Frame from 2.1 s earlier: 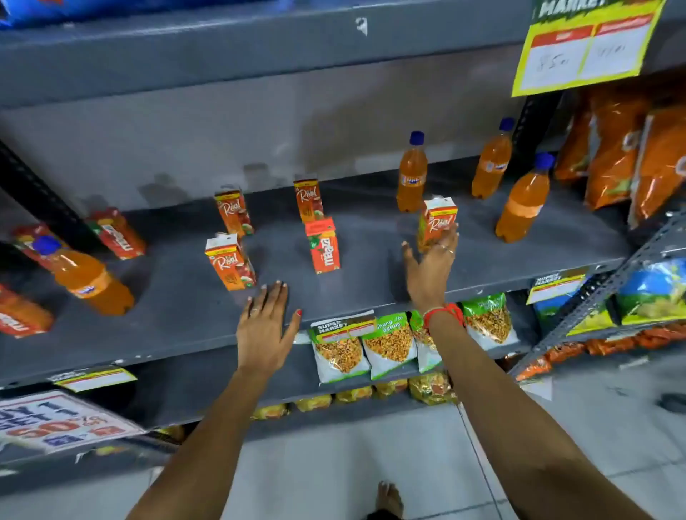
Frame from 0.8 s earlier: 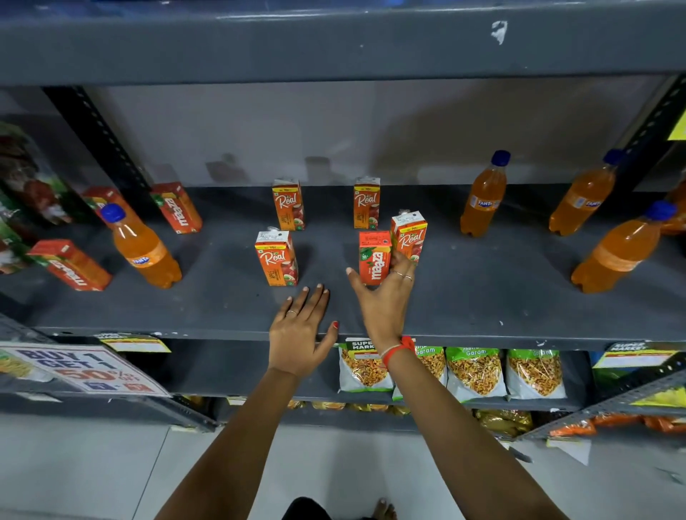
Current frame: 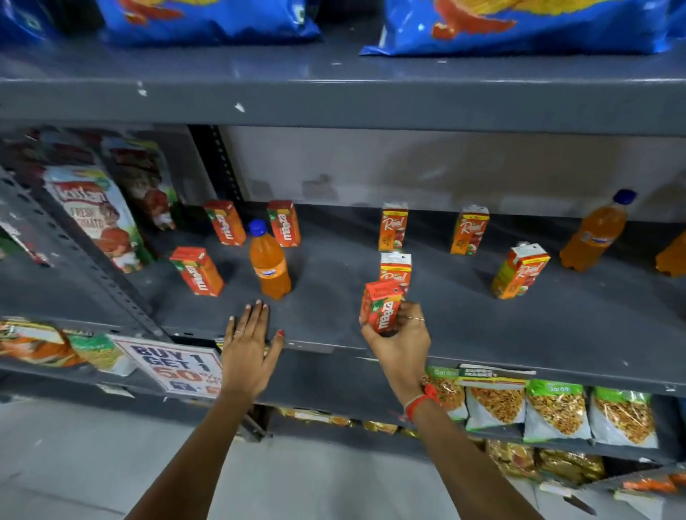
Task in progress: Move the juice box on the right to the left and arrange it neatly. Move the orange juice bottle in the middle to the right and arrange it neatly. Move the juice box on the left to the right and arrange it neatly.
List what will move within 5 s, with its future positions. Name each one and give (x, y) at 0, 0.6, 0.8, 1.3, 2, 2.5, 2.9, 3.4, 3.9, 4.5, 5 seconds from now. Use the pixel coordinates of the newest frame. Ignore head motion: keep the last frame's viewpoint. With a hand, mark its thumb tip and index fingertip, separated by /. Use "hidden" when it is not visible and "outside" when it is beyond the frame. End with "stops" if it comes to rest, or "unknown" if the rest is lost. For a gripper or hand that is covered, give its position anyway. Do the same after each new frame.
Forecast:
Real juice box with white top: (520, 270) (520, 270) (520, 270) (520, 270) (520, 270) (520, 270) (520, 270) (520, 270) (509, 278) (488, 284) (487, 283)
red Maaza juice box: (382, 307) (326, 254) stops
orange Fanta bottle with blue cap: (269, 262) (269, 262) (269, 262) (283, 268) (539, 306) (634, 283) (625, 278) (621, 289) stops
left hand: (280, 331)/(263, 310) (271, 328)/(255, 305) (271, 327)/(255, 304) (271, 329)/(255, 303) (432, 347)/(409, 331) (445, 347)/(425, 325) (446, 346)/(425, 324) (444, 347)/(424, 323) (447, 344)/(424, 328) (439, 347)/(415, 332) (290, 331)/(278, 316)
right hand: (361, 322)/(389, 309) (309, 276)/(335, 262) (300, 282)/(330, 266) (261, 283)/(288, 262) (515, 314)/(554, 308) (616, 294)/(650, 288) (613, 296)/(644, 278) (547, 307)/(570, 273) (514, 297)/(517, 275) (488, 304)/(506, 278) (384, 321)/(376, 299)

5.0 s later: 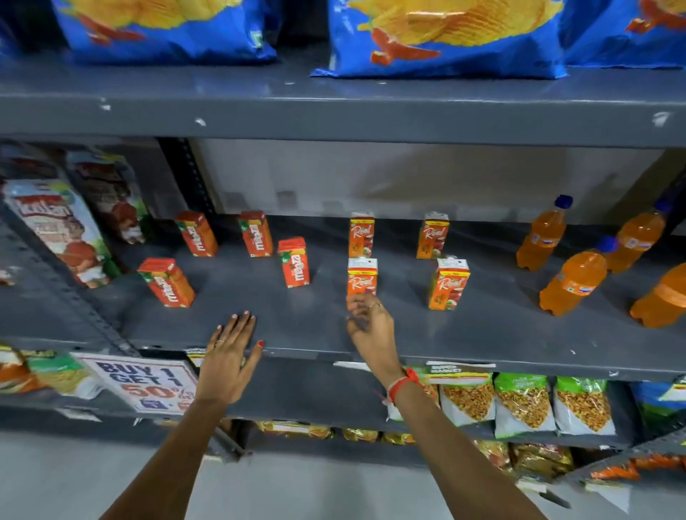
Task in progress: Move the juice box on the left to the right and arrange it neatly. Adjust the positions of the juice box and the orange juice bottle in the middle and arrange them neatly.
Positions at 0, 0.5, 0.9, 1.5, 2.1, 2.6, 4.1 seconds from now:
red Maaza juice box: (294, 262) (298, 262) (270, 268) (253, 277) (251, 282) stops
left hand: (262, 336)/(251, 323) (234, 338)/(236, 322) (230, 337)/(232, 318) (220, 272)/(239, 276) (202, 309)/(216, 299) (336, 273)/(353, 274) (436, 288)/(437, 283)
right hand: (354, 324)/(346, 303) (284, 273)/(312, 243) (265, 282)/(278, 263) (258, 272)/(259, 264) (306, 300)/(304, 290) (377, 279)/(370, 276) (462, 295)/(462, 282)

